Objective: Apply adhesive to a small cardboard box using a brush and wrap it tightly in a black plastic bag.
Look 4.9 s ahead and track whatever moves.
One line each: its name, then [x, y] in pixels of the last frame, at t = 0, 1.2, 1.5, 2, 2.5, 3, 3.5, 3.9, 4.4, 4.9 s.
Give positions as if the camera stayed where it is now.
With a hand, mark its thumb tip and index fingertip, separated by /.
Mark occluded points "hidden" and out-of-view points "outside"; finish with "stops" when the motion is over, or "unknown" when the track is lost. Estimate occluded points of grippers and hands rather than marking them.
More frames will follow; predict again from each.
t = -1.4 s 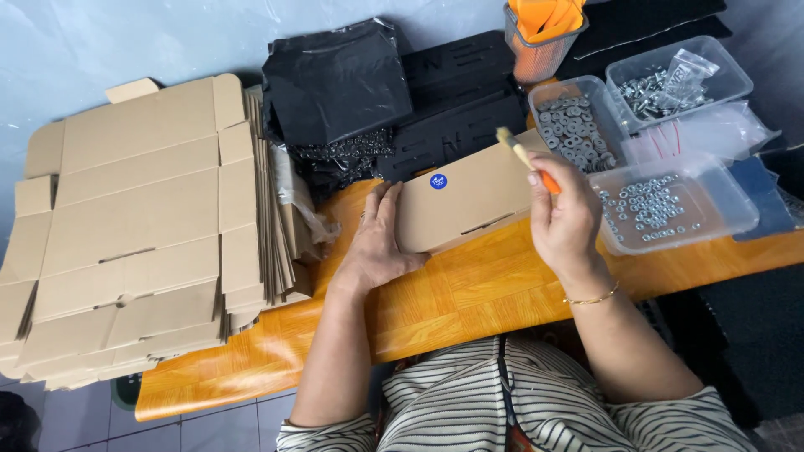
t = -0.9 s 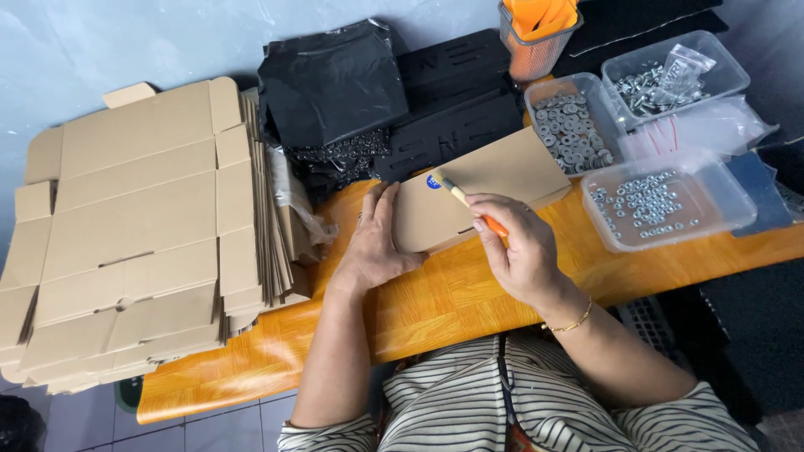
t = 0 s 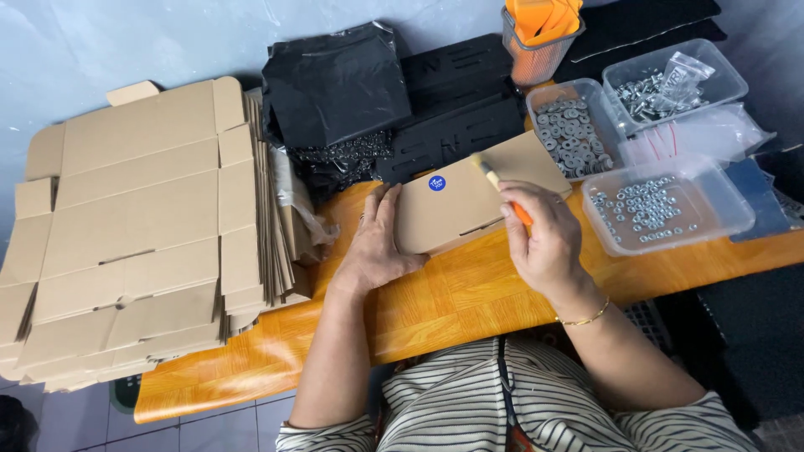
orange-handled paintbrush: [500, 188] [523, 193] [519, 191] [472, 231] [521, 209] [585, 185] [533, 213] [517, 231] [588, 190] [503, 228]
right hand: [506, 205]/[502, 194] [531, 203]/[527, 195] [526, 201]/[522, 194] [479, 237]/[474, 229] [536, 214]/[527, 209] [597, 191]/[594, 178] [544, 225]/[538, 216] [531, 238]/[522, 232] [601, 195]/[600, 186] [512, 237]/[507, 228]

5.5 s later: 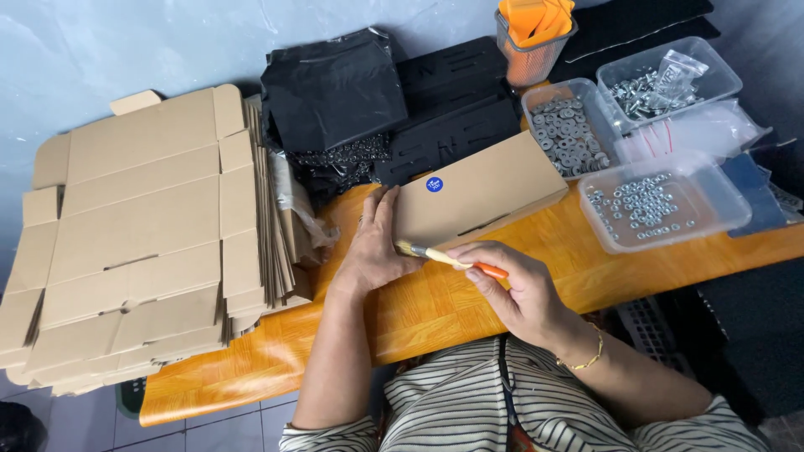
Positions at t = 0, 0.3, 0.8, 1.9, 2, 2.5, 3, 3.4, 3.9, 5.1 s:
orange-handled paintbrush: [450, 260] [538, 187] [490, 224] [494, 236] [492, 237] [586, 181] [595, 173] [593, 168] [576, 171] [583, 157]
right hand: [466, 270]/[456, 259] [550, 195]/[543, 187] [499, 235]/[493, 223] [504, 253]/[496, 240] [505, 253]/[496, 242] [593, 197]/[594, 190] [589, 200]/[588, 183] [590, 203]/[585, 177] [578, 211]/[582, 182] [604, 182]/[588, 168]

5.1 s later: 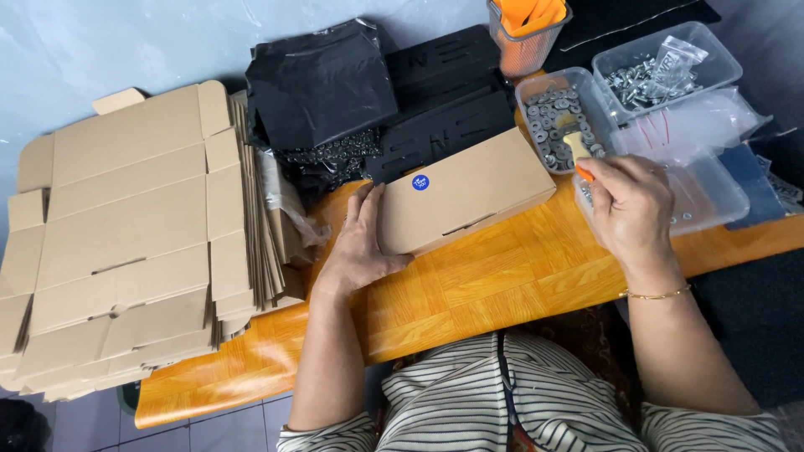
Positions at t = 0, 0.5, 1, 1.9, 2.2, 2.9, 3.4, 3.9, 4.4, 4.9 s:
small cardboard box with blue sticker: [464, 191] [464, 191] [464, 191] [464, 191] [465, 188] [458, 211] [450, 221] [446, 213] [448, 211] [441, 215]
left hand: [411, 262]/[381, 185] [411, 263]/[382, 186] [410, 262]/[382, 186] [410, 264]/[384, 186] [409, 264]/[384, 186] [394, 273]/[385, 195] [395, 277]/[382, 199] [399, 268]/[378, 197] [398, 265]/[376, 205] [355, 161]/[324, 136]
right hand: [599, 174]/[583, 160] [616, 196]/[590, 172] [604, 191]/[596, 169] [416, 288]/[425, 233] [441, 269]/[456, 216] [476, 256]/[467, 176] [467, 270]/[454, 186] [464, 257]/[451, 181] [463, 259]/[452, 181] [410, 165]/[406, 134]

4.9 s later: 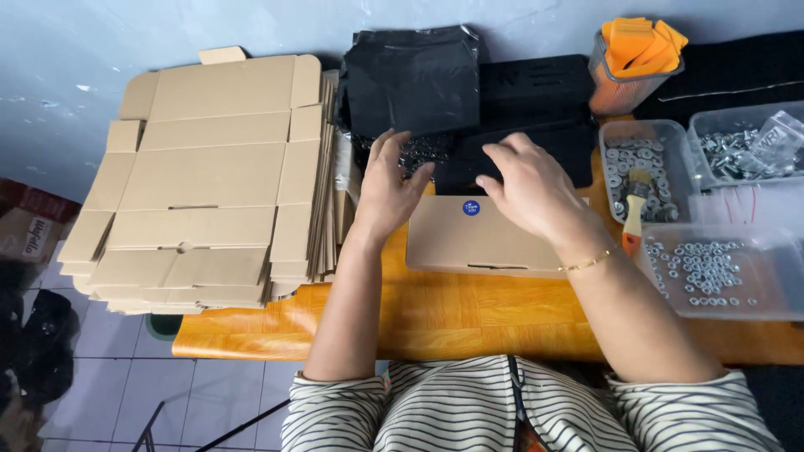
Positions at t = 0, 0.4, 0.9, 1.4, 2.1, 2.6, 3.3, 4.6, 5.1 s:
black plastic bag: [413, 83] [413, 83] [410, 80] [419, 87] [411, 91] [407, 100] [420, 62] [406, 116] [362, 123]
left hand: [432, 167]/[408, 136] [427, 138]/[398, 130] [416, 129]/[384, 131] [421, 129]/[404, 124] [399, 111]/[393, 121] [385, 115]/[406, 125] [365, 121]/[385, 102] [382, 131]/[372, 120] [364, 158]/[354, 166]
right hand: [482, 181]/[485, 150] [443, 138]/[437, 96] [438, 104]/[435, 99] [444, 85]/[449, 48] [406, 157]/[407, 146] [422, 109]/[420, 99] [489, 5]/[492, 30] [456, 53]/[447, 37] [414, 78]/[437, 17]

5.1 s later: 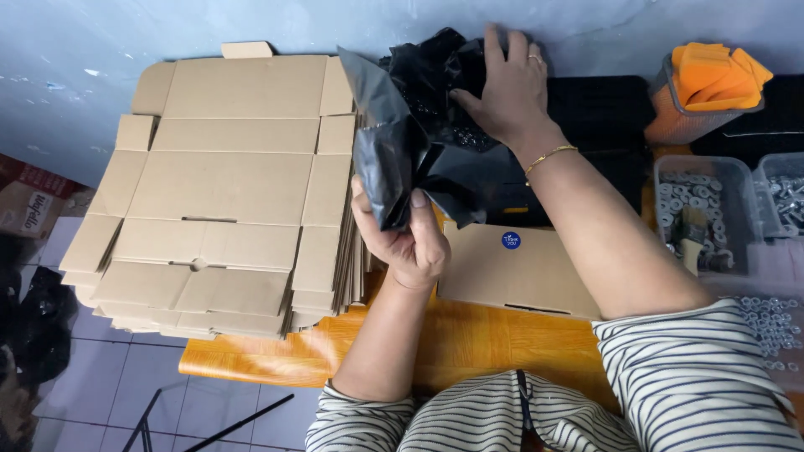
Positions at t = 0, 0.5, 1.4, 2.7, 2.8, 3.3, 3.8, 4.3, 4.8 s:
black plastic bag: [408, 151] [411, 197] [407, 172] [643, 142] [682, 141] [716, 163] [714, 166] [726, 167] [726, 165]
black plastic bag: [446, 85] [445, 94] [445, 55] [433, 128] [439, 129] [449, 129] [435, 127] [439, 87] [431, 109]
left hand: [414, 197]/[399, 204] [389, 240]/[325, 230] [319, 207]/[318, 213] [456, 165]/[460, 164] [480, 193]/[465, 162] [494, 195]/[469, 135] [474, 170]/[455, 121] [513, 91]/[460, 53] [488, 100]/[452, 78]
right hand: [455, 89]/[490, 25] [486, 77]/[493, 50] [489, 97]/[516, 109] [791, 125]/[786, 127] outside outside outside outside outside

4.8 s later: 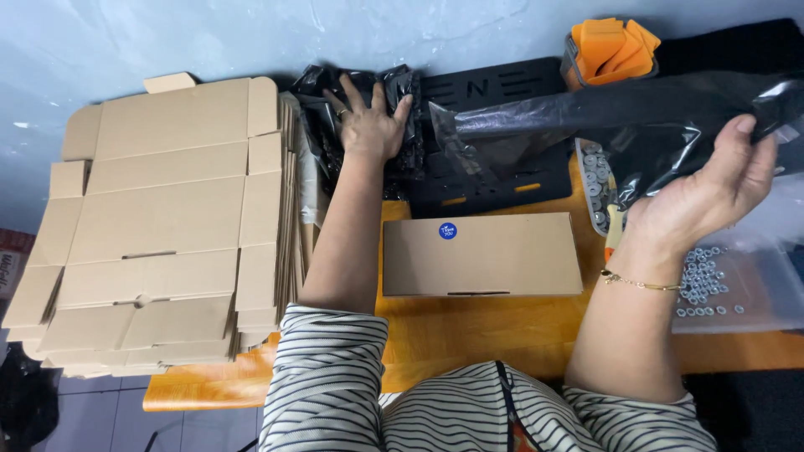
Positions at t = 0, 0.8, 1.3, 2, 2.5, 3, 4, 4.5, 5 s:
black plastic bag: [609, 128] [536, 144] [501, 167] [479, 173] [462, 204] [496, 137] [450, 187] [479, 181] [466, 170]
left hand: [409, 97]/[375, 81] [376, 120]/[409, 131] [377, 168]/[356, 198] [382, 174]/[385, 178] [430, 193]/[421, 188] [411, 177]/[428, 168] [406, 221]/[405, 171] [489, 285]/[462, 211] [472, 234]/[470, 227]
right hand: [743, 121]/[755, 98] [651, 118]/[641, 114] [607, 118]/[615, 121] [573, 129]/[601, 98] [445, 205]/[466, 163] [531, 160]/[539, 146] [506, 186]/[503, 162] [545, 166]/[538, 147] [546, 145]/[549, 136]

